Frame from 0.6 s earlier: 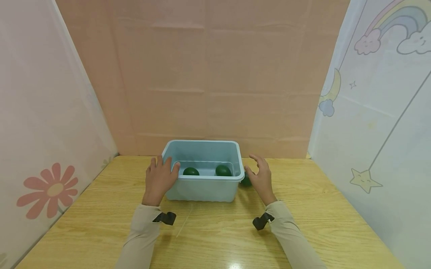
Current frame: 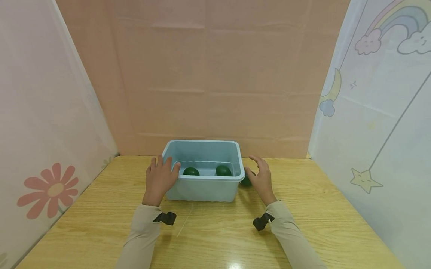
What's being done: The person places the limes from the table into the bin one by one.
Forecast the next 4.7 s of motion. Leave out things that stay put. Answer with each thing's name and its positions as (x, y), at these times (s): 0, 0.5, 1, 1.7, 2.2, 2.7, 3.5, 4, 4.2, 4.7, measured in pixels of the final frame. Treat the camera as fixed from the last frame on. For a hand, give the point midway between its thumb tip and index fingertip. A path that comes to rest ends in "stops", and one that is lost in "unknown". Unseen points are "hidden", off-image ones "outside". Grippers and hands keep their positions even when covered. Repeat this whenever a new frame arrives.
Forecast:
right hand: (251, 163) (251, 164) (251, 165) (250, 167) (250, 168) (250, 169) (249, 171) stops

